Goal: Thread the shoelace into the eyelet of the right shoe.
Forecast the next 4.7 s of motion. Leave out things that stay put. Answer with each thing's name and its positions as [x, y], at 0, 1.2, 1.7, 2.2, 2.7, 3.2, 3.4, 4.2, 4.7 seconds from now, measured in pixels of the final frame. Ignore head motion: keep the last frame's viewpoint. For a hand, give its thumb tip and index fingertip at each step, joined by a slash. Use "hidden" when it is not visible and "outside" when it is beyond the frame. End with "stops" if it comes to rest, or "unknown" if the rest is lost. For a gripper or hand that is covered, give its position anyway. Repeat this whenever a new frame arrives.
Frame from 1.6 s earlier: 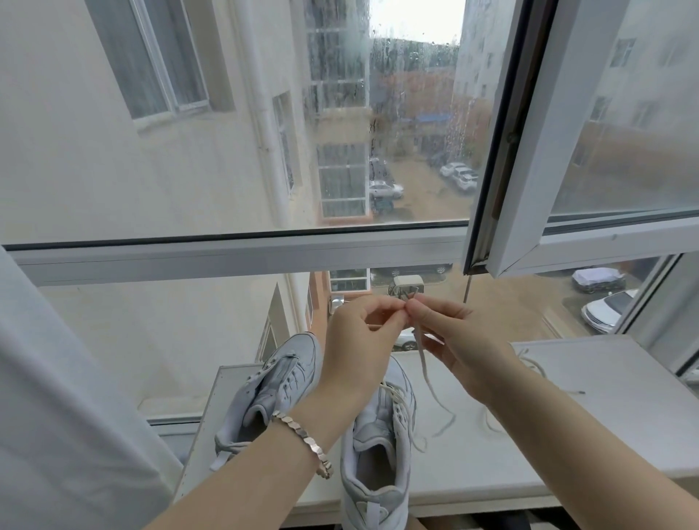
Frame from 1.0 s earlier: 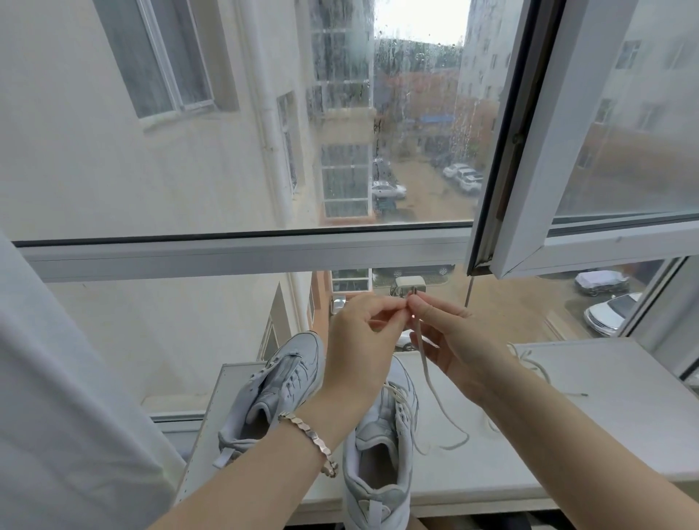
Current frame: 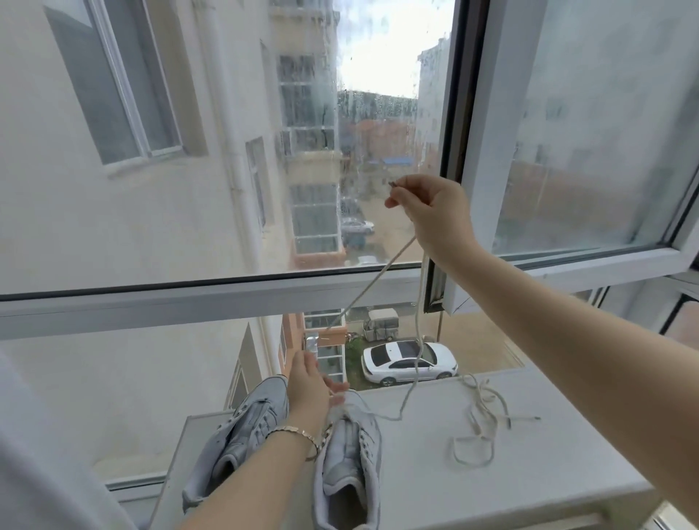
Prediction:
white sneaker (right foot): [347, 472] [347, 472] [326, 474] [319, 453] [322, 456] [323, 456] [317, 483] stops
cream shoelace: [377, 279] [376, 282] [393, 283] [400, 256] [389, 266] [393, 273] [380, 285] [378, 444] [338, 462]
left hand: [311, 353]/[324, 363] [275, 381]/[280, 366] [335, 409]/[335, 404] [312, 385]/[314, 402] [348, 396]/[349, 407] [326, 379]/[334, 393] [332, 383]/[336, 395] [336, 398]/[345, 395] [317, 416]/[312, 421]
right hand: [393, 187]/[386, 189] [422, 167]/[411, 163] [417, 120]/[404, 120] [446, 77]/[435, 82] [418, 19]/[402, 23] [393, 69]/[385, 73] [375, 134]/[368, 141] [365, 417]/[357, 427] [325, 431]/[352, 439]

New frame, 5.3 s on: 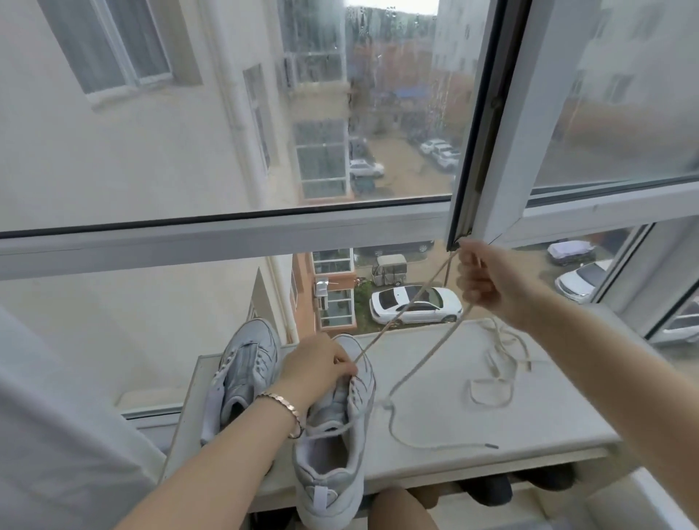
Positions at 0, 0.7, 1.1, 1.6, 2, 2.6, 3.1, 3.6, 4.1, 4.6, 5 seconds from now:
white sneaker (right foot): [333, 428] [343, 428] [343, 428] [346, 432] [345, 429] [350, 430] stops
cream shoelace: [410, 339] [365, 334] [347, 338] [377, 408] [358, 377] [368, 367] [363, 366] [362, 367] [362, 367] [361, 369] [366, 365]
left hand: [360, 360]/[355, 367] [353, 288]/[368, 308] [310, 318]/[297, 309] [351, 368]/[357, 375] [336, 370]/[328, 386] [362, 372]/[362, 370] [361, 381]/[361, 367] [361, 379]/[363, 369] [361, 379]/[362, 367] [361, 379]/[361, 367] [347, 372]/[346, 386]
right hand: [453, 244]/[473, 261] [400, 289]/[419, 320] [434, 303]/[440, 314] [407, 321]/[397, 325] [372, 350]/[374, 351] [356, 359]/[364, 354] [358, 360]/[363, 356] [352, 363]/[359, 358] [354, 365]/[357, 362] [356, 366]/[358, 362] [362, 382]/[357, 368]

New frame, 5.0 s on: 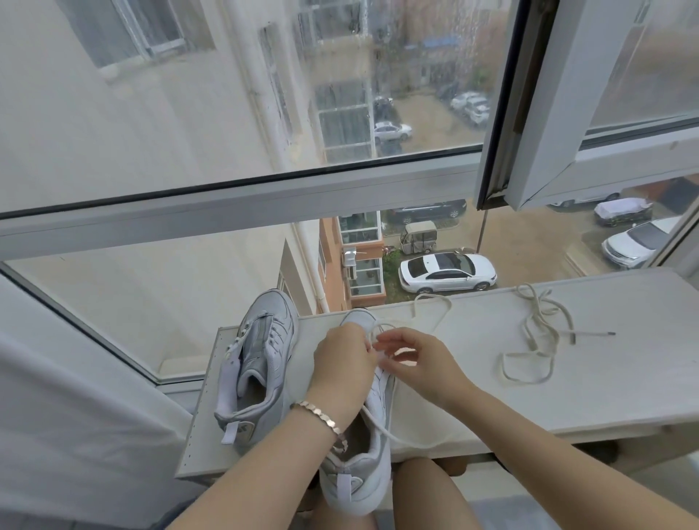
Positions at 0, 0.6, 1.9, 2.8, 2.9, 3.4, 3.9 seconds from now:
white sneaker (right foot): [366, 413] [351, 419] [348, 415] [351, 419] [352, 418] [376, 408] [376, 408]
cream shoelace: [384, 339] [374, 333] [376, 345] [366, 364] [379, 376] [380, 342] [396, 378]
left hand: [365, 346]/[363, 361] [352, 348]/[348, 363] [332, 341]/[329, 356] [326, 349]/[336, 361] [326, 347]/[337, 359] [331, 340]/[338, 346] [336, 344]/[345, 347]
right hand: [381, 357]/[375, 343] [363, 352]/[349, 340] [448, 303]/[431, 313] [367, 369]/[395, 384] [395, 395]/[426, 406] [401, 327]/[400, 324] [407, 395]/[443, 406]

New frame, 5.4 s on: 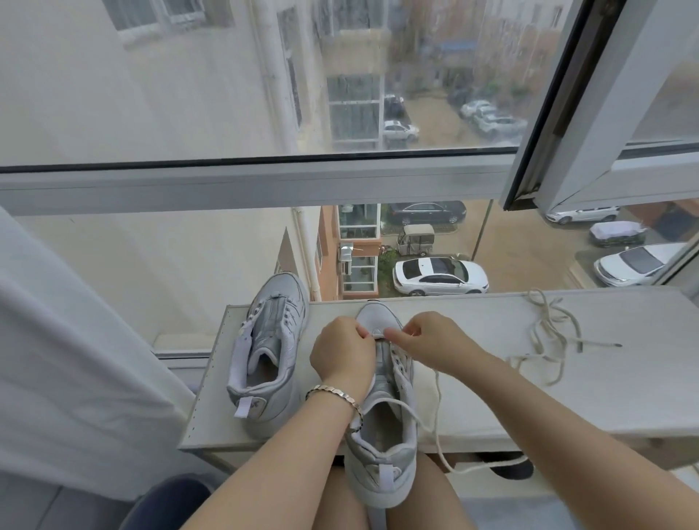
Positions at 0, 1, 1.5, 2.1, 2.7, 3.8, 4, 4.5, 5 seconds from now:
white sneaker (right foot): [383, 404] [384, 405] [377, 406] [391, 389] [394, 391] [378, 410] stops
cream shoelace: [431, 388] [423, 377] [431, 409] [368, 374] [399, 272] [416, 363] stops
left hand: [360, 329]/[367, 335] [356, 333]/[366, 339] [363, 331]/[361, 337] [333, 283]/[341, 293] [309, 267]/[316, 264] [395, 339]/[385, 341] [396, 337]/[386, 343] [389, 341]/[388, 350] [390, 340]/[386, 345]
right hand: [385, 328]/[408, 349] [399, 345]/[410, 362] [385, 362]/[403, 368] [394, 314]/[403, 311] [514, 239]/[527, 264] [395, 336]/[394, 330] [402, 339]/[398, 336] [399, 334]/[391, 335] [394, 336]/[391, 334]

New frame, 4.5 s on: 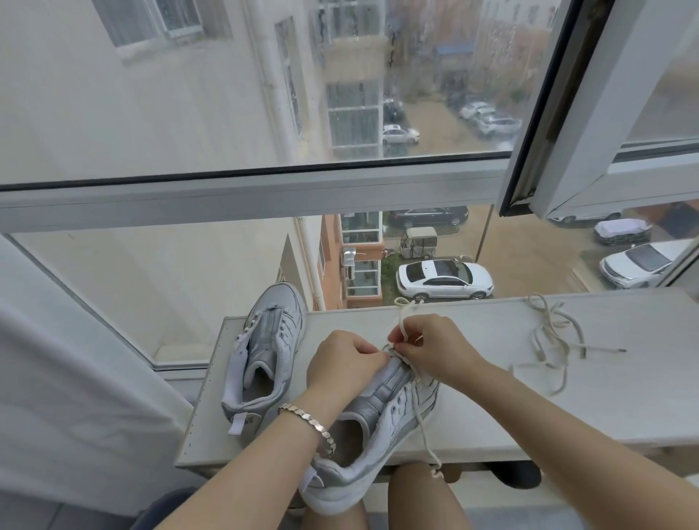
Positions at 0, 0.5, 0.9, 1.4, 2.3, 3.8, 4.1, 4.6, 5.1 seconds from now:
white sneaker (right foot): [372, 422] [374, 422] [376, 424] [374, 425] [376, 427] [390, 416] [390, 417] [396, 411] [394, 411]
cream shoelace: [414, 374] [412, 371] [415, 376] [413, 380] [413, 376] [379, 341] [374, 342] [396, 357] [393, 344]
left hand: [386, 351]/[386, 360] [387, 350]/[383, 355] [386, 350]/[381, 349] [384, 353]/[383, 353] [389, 357]/[380, 366] [369, 350]/[378, 342] [370, 344]/[387, 346] [363, 346]/[378, 343] [369, 346]/[384, 350]
right hand: [397, 343]/[389, 345] [391, 346]/[387, 344] [387, 349]/[387, 346] [392, 346]/[390, 326] [388, 349]/[380, 355] [375, 343]/[381, 330] [370, 337]/[363, 347] [414, 281]/[443, 331] [403, 327]/[408, 313]

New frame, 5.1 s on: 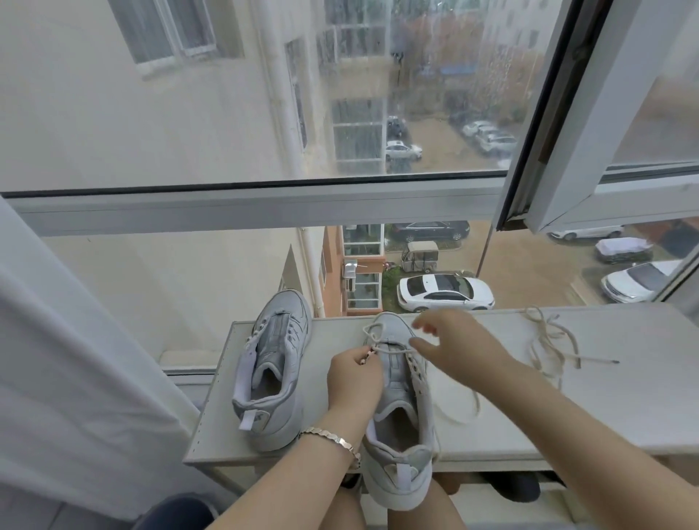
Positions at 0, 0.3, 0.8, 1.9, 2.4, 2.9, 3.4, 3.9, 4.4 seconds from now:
cream shoelace: [395, 350] [374, 349] [402, 385] [397, 373] [355, 332] [395, 372] [399, 373] [435, 357] [424, 348]
left hand: [373, 351]/[387, 354] [369, 355]/[389, 358] [386, 337]/[379, 347] [381, 346]/[390, 352] [319, 333]/[325, 361] [344, 327]/[335, 350] [379, 358]/[370, 366] [345, 330]/[353, 327] [426, 316]/[429, 326]
right hand: [406, 333]/[411, 320] [375, 349]/[375, 357] [399, 350]/[408, 340] [386, 338]/[386, 341] [384, 338]/[387, 341] [403, 350]/[417, 370] [416, 368]/[436, 391] [434, 299]/[413, 309] [421, 279]/[412, 256]

